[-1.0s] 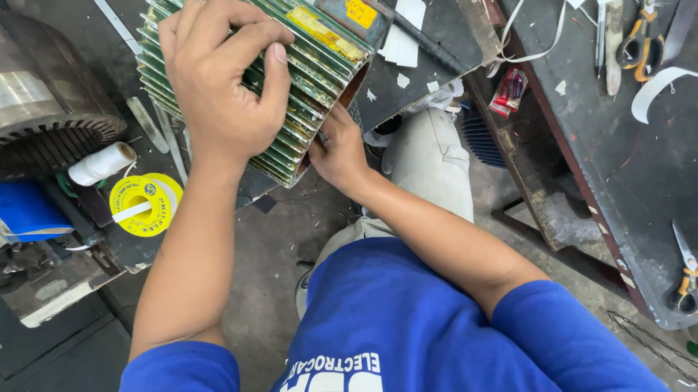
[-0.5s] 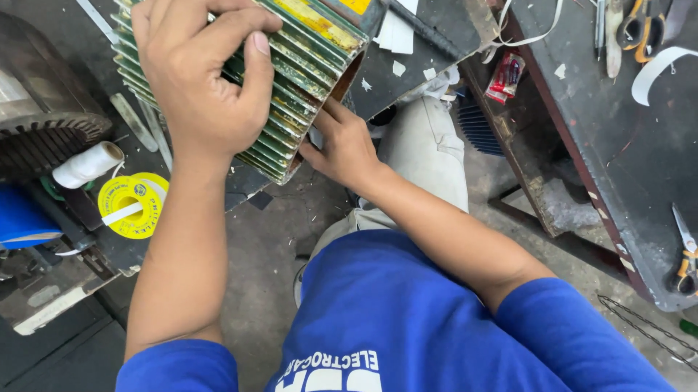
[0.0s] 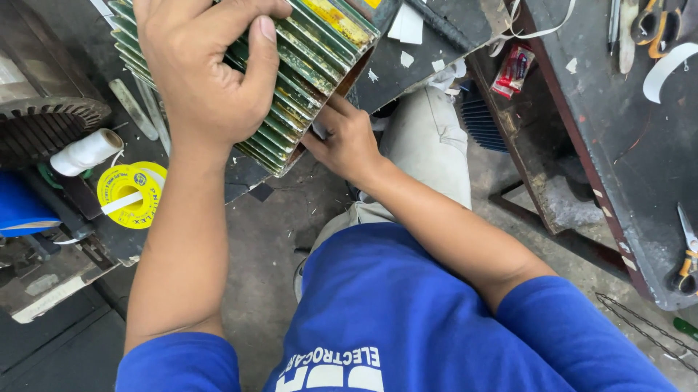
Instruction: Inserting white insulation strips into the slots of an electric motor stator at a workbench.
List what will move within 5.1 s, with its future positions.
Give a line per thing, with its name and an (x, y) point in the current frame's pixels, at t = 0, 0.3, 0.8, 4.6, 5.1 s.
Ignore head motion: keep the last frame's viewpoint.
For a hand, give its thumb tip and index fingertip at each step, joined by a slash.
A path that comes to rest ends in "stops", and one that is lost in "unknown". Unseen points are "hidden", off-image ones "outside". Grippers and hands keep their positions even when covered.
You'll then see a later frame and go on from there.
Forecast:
right hand: (302, 128)/(310, 112) (313, 127)/(335, 129) (299, 129)/(314, 136) (312, 128)/(329, 133) (303, 126)/(321, 137)

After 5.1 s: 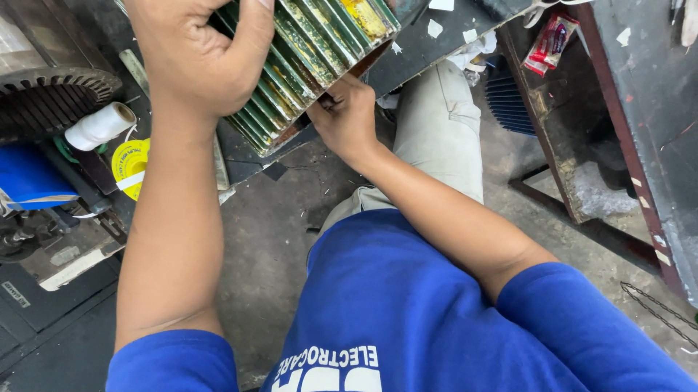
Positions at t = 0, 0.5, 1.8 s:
green finned motor stator housing: hidden (276, 49) (305, 47)
right hand: (320, 103)/(340, 116) (367, 79)/(362, 75) (388, 28)/(393, 14)

